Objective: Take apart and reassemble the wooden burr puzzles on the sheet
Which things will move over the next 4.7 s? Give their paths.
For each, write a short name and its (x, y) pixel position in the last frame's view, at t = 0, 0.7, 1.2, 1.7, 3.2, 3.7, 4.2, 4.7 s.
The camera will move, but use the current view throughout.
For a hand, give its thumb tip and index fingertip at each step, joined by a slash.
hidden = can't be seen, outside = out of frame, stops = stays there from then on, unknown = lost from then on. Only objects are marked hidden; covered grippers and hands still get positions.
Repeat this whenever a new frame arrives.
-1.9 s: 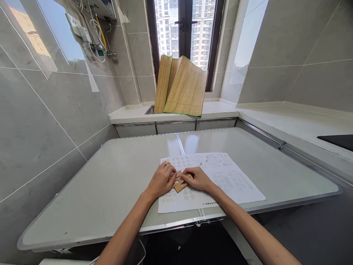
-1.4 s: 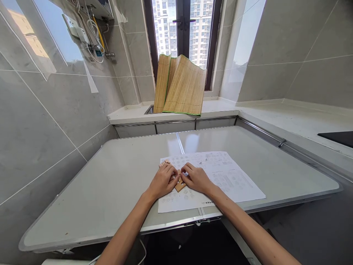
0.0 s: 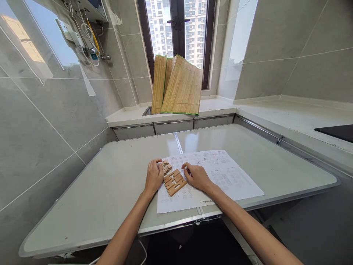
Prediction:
left hand: (160, 164)/(162, 162) (157, 163)/(157, 162) (159, 162)/(158, 162) (159, 162)/(158, 162) (170, 170)/(163, 161) stops

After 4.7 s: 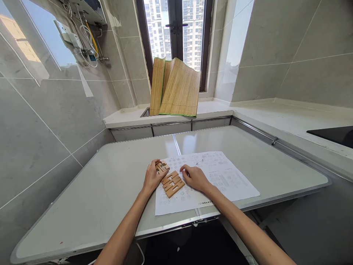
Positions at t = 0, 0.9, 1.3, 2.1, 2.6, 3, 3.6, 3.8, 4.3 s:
small light wooden burr puzzle: (162, 168) (185, 163) (185, 160) (184, 160) (182, 161) (180, 161) (179, 160) (178, 160) (177, 162)
left hand: (168, 170)/(161, 161) (190, 172)/(185, 155) (186, 166)/(180, 153) (187, 168)/(179, 155) stops
right hand: (185, 172)/(181, 173) (187, 161)/(182, 161) (188, 159)/(186, 159) (190, 156)/(189, 162) (188, 158)/(185, 159) (188, 160)/(186, 157) (187, 161)/(184, 158) (187, 160)/(184, 159) (185, 163)/(183, 159)

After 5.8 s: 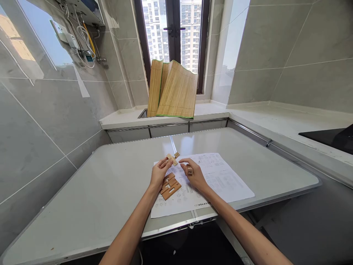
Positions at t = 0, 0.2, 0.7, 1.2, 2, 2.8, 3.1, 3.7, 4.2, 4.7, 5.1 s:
small light wooden burr puzzle: (172, 160) (173, 161) (177, 163) (180, 165) (177, 162) (176, 165) (177, 164) (177, 165) (177, 164) (176, 164) (177, 168)
left hand: (172, 161)/(170, 157) (172, 160)/(172, 158) (176, 163)/(175, 160) (178, 165)/(177, 161) (175, 162)/(174, 160) (175, 162)/(176, 162) (174, 162)/(175, 161) (175, 162)/(176, 164) (175, 162)/(178, 162) (181, 169)/(178, 159) (185, 176)/(180, 160)
right hand: (183, 164)/(180, 164) (184, 162)/(186, 165) (193, 156)/(189, 161) (190, 156)/(185, 160) (188, 158)/(186, 163) (182, 166)/(181, 160) (181, 167)/(181, 164) (181, 168)/(182, 165) (180, 169)/(184, 163) (182, 165)/(181, 161) (183, 164)/(180, 162)

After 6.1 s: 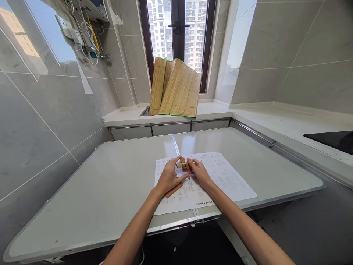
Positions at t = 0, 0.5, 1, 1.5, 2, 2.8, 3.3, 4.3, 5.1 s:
small light wooden burr puzzle: (184, 165) (210, 155) (218, 158) stops
flat slotted wooden piece: (174, 191) (174, 191) (174, 191) (172, 191) (175, 179) (175, 176) (176, 176) (176, 173) (183, 159)
flat slotted wooden piece: (172, 184) (172, 184) (172, 184) (170, 183) (174, 175) (171, 171) (171, 170) (163, 161) (178, 165)
flat slotted wooden piece: hidden hidden hidden (169, 177) (172, 171) (172, 168) (172, 168) (172, 168) hidden
left hand: (188, 175)/(183, 157) (184, 170)/(182, 160) (177, 163)/(178, 164) (168, 160)/(169, 161) (169, 161)/(171, 163) (162, 162)/(166, 168) (171, 163)/(170, 170) (161, 157)/(164, 163) (180, 165)/(179, 166)
right hand: (188, 159)/(188, 165) (209, 154)/(213, 159) (199, 159)/(201, 159) (175, 189)/(172, 170) (176, 183)/(175, 170) (177, 178)/(179, 174) (178, 177)/(179, 173) (178, 175)/(180, 172) (189, 161)/(185, 162)

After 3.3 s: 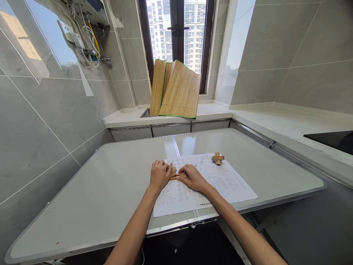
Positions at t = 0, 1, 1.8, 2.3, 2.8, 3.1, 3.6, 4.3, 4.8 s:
flat slotted wooden piece: (176, 177) (176, 174) (183, 160) (182, 159) (182, 160) (182, 161) (182, 161) (182, 162) (180, 163)
flat slotted wooden piece: (172, 172) (164, 162) (178, 166) stops
left hand: (171, 164)/(170, 171) (161, 158)/(164, 164) (180, 166)/(180, 168) stops
right hand: (178, 178)/(179, 174) (179, 176)/(181, 173) (189, 162)/(185, 163) (187, 165)/(181, 159) (186, 166)/(181, 159) (185, 166)/(181, 159) (186, 167)/(181, 159) stops

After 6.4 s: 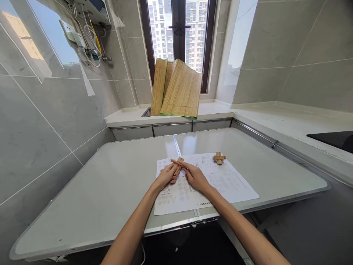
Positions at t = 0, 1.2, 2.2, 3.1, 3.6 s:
flat slotted wooden piece: (178, 163) (173, 157) (174, 156) (176, 159) (179, 162)
flat slotted wooden piece: hidden (176, 173) (192, 161) (183, 157) (182, 160)
left hand: (180, 164)/(179, 170) (174, 159)/(177, 163) (175, 160)/(178, 161) (178, 163)/(181, 164) (179, 165)/(182, 168)
right hand: (185, 169)/(178, 161) (181, 176)/(180, 171) (192, 158)/(192, 162) (190, 159)/(188, 160) (188, 162)/(184, 164)

